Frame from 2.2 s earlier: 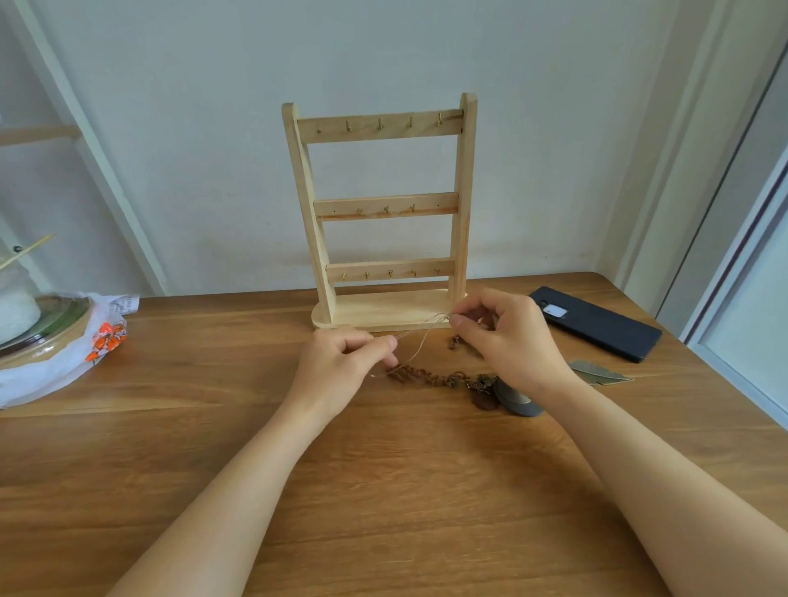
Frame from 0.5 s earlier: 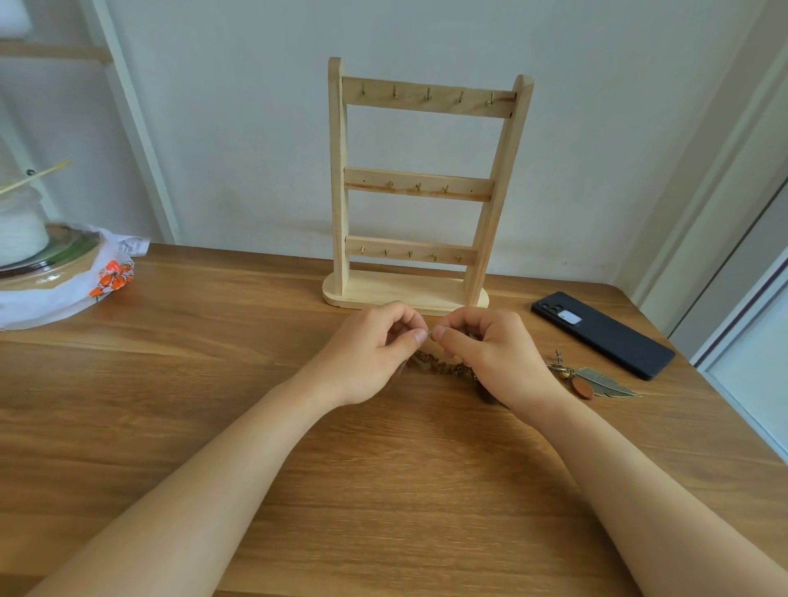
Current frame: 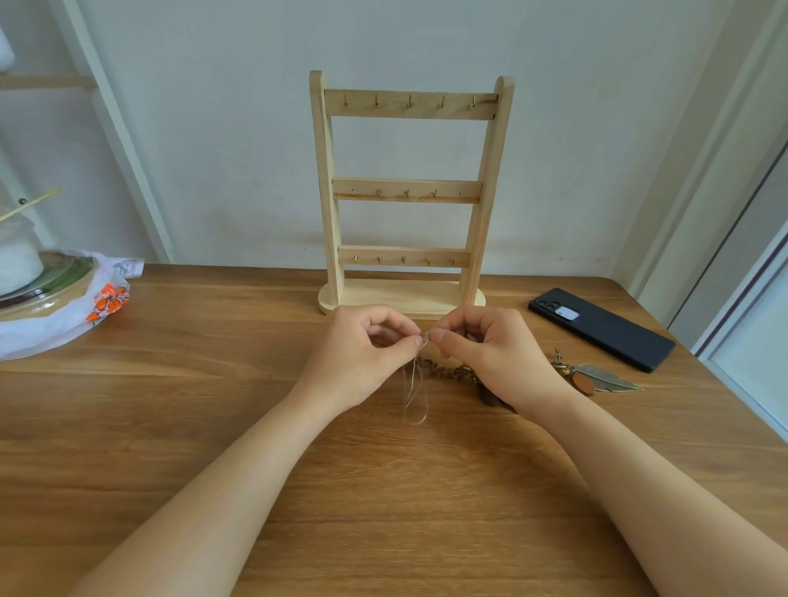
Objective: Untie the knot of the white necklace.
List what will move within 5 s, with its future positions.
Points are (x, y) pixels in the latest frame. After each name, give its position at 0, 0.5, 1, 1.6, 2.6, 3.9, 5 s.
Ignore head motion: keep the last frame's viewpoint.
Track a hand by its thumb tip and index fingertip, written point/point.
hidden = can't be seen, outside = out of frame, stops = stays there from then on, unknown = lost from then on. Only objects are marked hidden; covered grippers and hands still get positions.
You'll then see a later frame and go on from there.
thin white chain necklace: (424, 343) (421, 345) (419, 353) (420, 357) (417, 358) (422, 363) (419, 345)
left hand: (420, 339)/(420, 337) (416, 345)/(422, 335) (415, 347)/(415, 346) (415, 358)/(412, 355) (412, 353)/(409, 360) (419, 353)/(417, 371) (408, 342)/(417, 356)
right hand: (434, 332)/(432, 341) (430, 338)/(427, 343) (426, 347)/(426, 348) (424, 356)/(417, 350) (422, 350)/(417, 348) (429, 361)/(420, 360) (425, 344)/(426, 354)

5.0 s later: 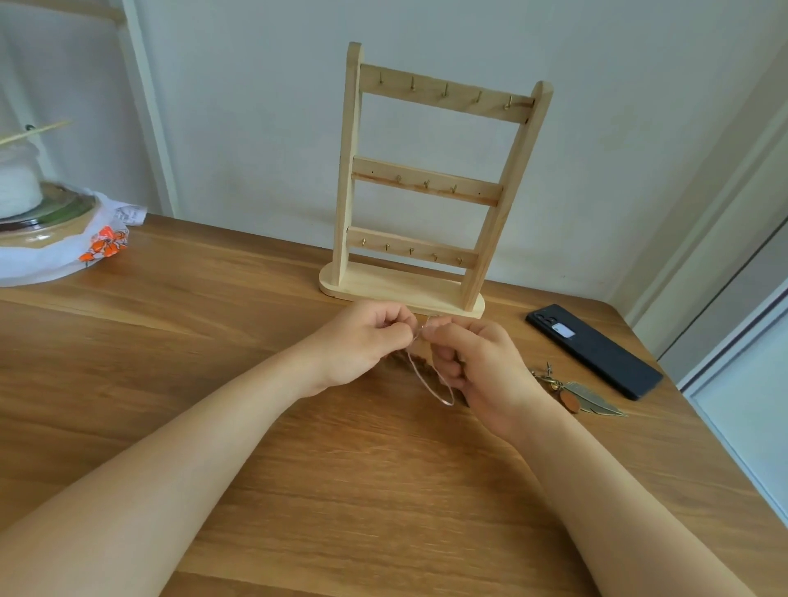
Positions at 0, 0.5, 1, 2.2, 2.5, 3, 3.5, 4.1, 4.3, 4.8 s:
thin white chain necklace: (416, 337) (419, 329) (422, 325) (430, 311) (424, 319) (426, 334) (418, 333) stops
left hand: (405, 333)/(413, 347) (415, 322)/(416, 337) (417, 317)/(423, 329) (398, 294)/(406, 264) (413, 317)/(422, 313) (420, 332)/(419, 329) (415, 327)/(416, 330) (411, 336)/(414, 335) (404, 327)/(409, 330) (413, 334)/(416, 331)
right hand: (423, 337)/(423, 347) (429, 324)/(426, 330) (432, 320)/(430, 325) (453, 314)/(448, 314) (442, 316)/(437, 318) (438, 318)/(432, 327) (420, 333)/(419, 329) stops

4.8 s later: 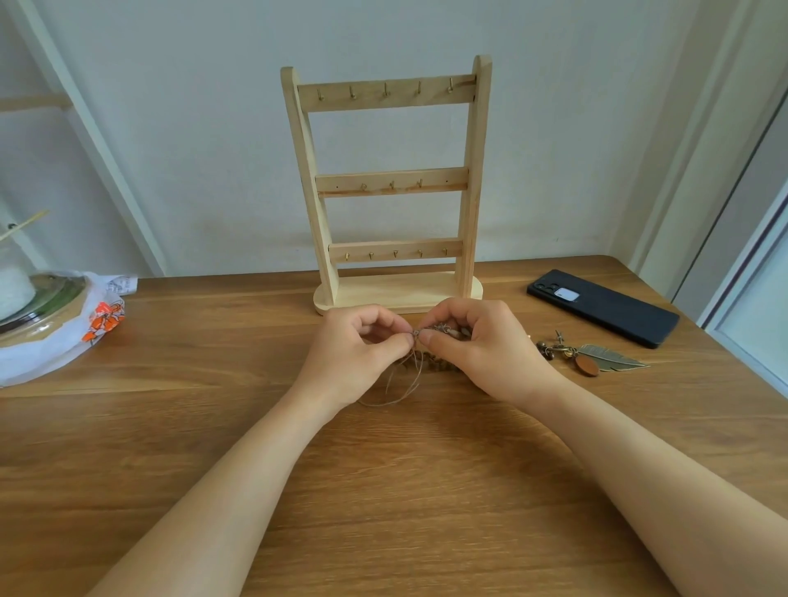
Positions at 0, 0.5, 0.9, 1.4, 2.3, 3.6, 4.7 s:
thin white chain necklace: (415, 338) (412, 352) (408, 343) (412, 340) (410, 314) (414, 334) (419, 324)
left hand: (412, 336)/(414, 333) (407, 343)/(408, 347) (402, 338)/(404, 343) (411, 331)/(407, 339) (343, 287)/(335, 314) (416, 334)/(413, 332) (397, 315)/(400, 308)
right hand: (421, 333)/(419, 333) (416, 337)/(414, 339) (418, 338)/(418, 342) (420, 330)/(417, 335) (437, 312)/(436, 316) (423, 332)/(420, 335) (433, 327)/(428, 329)

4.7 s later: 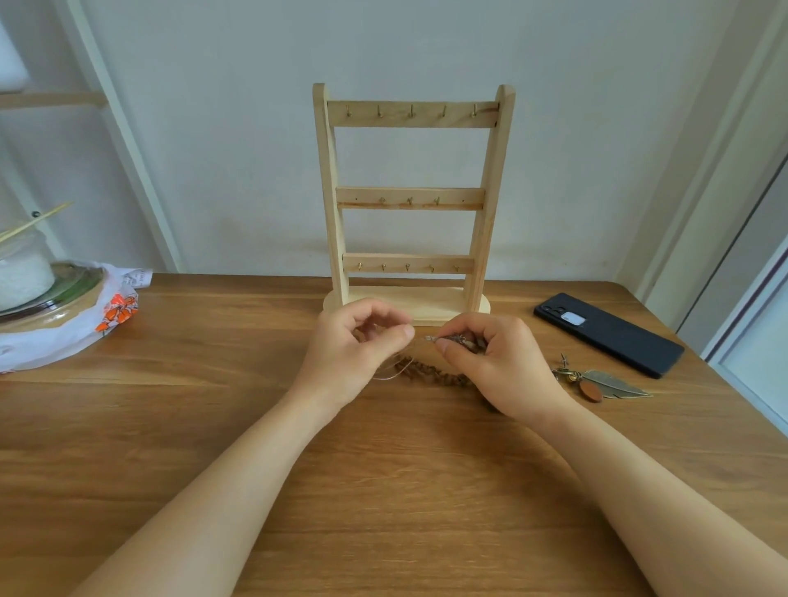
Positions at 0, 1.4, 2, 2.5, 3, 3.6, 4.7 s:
thin white chain necklace: (428, 338) (421, 320) (414, 320) (410, 323) (428, 338) (422, 352) (421, 356)
left hand: (408, 328)/(412, 322) (329, 301)/(332, 307) (372, 319)/(345, 267) (331, 308)/(319, 293) (412, 324)/(420, 316) (422, 357)/(418, 350) (411, 337)/(419, 323)
right hand: (441, 342)/(437, 344) (455, 328)/(452, 334) (446, 333)/(444, 335) (445, 334)/(441, 334) (443, 342)/(438, 334) (430, 351)/(426, 345) (432, 348)/(431, 339)

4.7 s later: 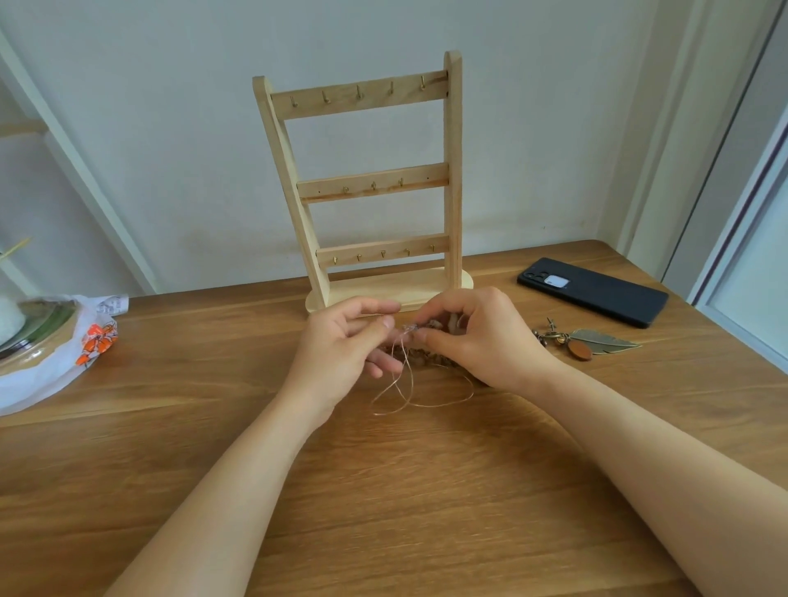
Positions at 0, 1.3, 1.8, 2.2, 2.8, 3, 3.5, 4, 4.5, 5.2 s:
thin white chain necklace: (405, 341) (408, 338) (411, 334) (406, 335) (402, 342) (413, 322) (411, 313) (413, 320) (411, 323) (398, 341)
left hand: (392, 324)/(399, 308) (395, 334)/(399, 334) (402, 331)/(406, 332) (393, 324)/(402, 329) (389, 335)/(393, 337) (351, 320)/(346, 321) (317, 303)/(319, 307) (405, 324)/(409, 323) (402, 322)/(403, 331) (386, 330)/(392, 343)
right hand: (415, 332)/(413, 323) (418, 341)/(416, 337) (417, 339)/(418, 334) (413, 333)/(414, 329) (414, 335)/(411, 333) (436, 314)/(430, 315) (433, 313)/(430, 311) (421, 320)/(415, 310) (423, 322)/(417, 316) (409, 338)/(402, 330)

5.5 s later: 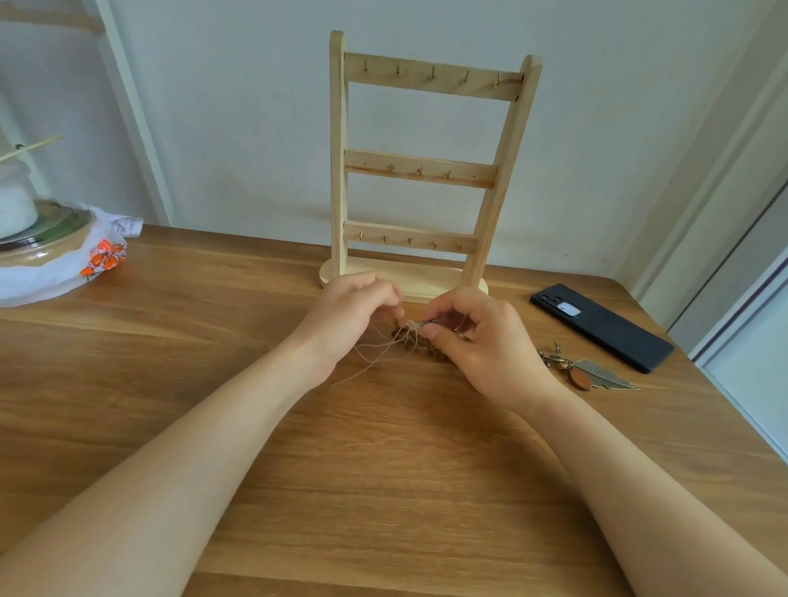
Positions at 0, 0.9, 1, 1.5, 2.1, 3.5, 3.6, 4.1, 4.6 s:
thin white chain necklace: (409, 330) (415, 317) (419, 328) (412, 294) (427, 314) (415, 325) stops
left hand: (398, 294)/(409, 308) (408, 310)/(411, 323) (416, 326)/(412, 340) (301, 253)/(302, 264) (412, 301)/(419, 294) (409, 326)/(404, 339) (407, 323)/(402, 335) (405, 309)/(417, 313) (416, 321)/(422, 315)
right hand: (425, 328)/(421, 320) (429, 325)/(423, 318) (431, 323)/(426, 315) (456, 312)/(449, 308) (442, 315)/(435, 308) (420, 328)/(416, 321) (420, 328)/(417, 321) (430, 317)/(424, 321) (430, 318)/(425, 320)

